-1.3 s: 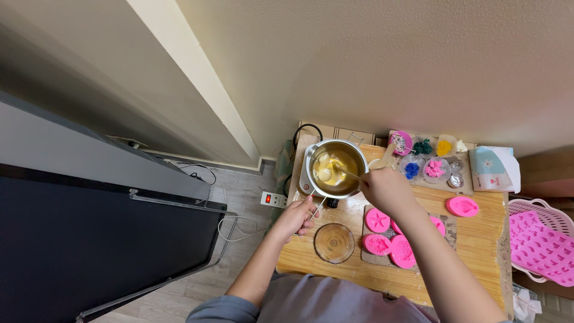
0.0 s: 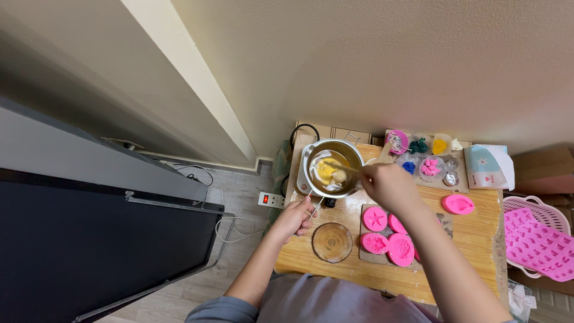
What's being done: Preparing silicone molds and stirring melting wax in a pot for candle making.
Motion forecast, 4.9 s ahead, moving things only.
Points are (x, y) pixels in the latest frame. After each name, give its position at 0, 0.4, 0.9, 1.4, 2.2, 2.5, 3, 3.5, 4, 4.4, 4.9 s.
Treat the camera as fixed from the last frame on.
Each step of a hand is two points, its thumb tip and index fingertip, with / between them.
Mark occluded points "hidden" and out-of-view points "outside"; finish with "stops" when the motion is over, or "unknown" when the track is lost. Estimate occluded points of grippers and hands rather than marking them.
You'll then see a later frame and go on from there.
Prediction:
wooden stirring stick: (345, 169) (353, 181) (347, 168) (342, 178) (355, 167) (344, 185) (353, 178) (348, 165) (340, 181) (340, 185) (356, 173)
right hand: (360, 180)/(362, 178) (369, 183)/(370, 182) (362, 175)/(362, 171) (352, 184)/(353, 180) (365, 175)/(367, 174) (358, 190)/(358, 187) (368, 183)/(369, 183) (360, 176)/(362, 176) (358, 189)/(356, 186) (356, 192)/(356, 190) (371, 178)/(375, 179)

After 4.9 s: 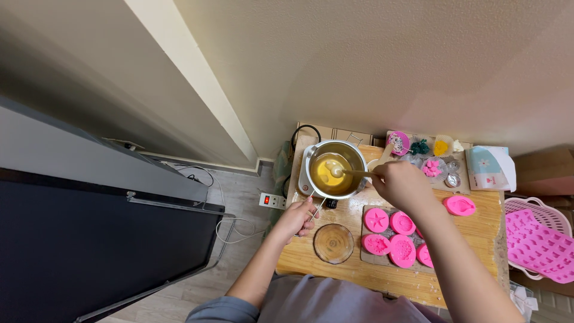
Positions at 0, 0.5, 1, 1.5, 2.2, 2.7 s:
wooden stirring stick: (358, 173) (351, 175) (346, 178) (341, 177) (337, 175) (342, 174)
right hand: (373, 177)/(376, 179) (366, 180)/(370, 180) (359, 177)/(369, 179) (349, 178)/(358, 177) (350, 183)/(350, 184) (354, 177)/(355, 175)

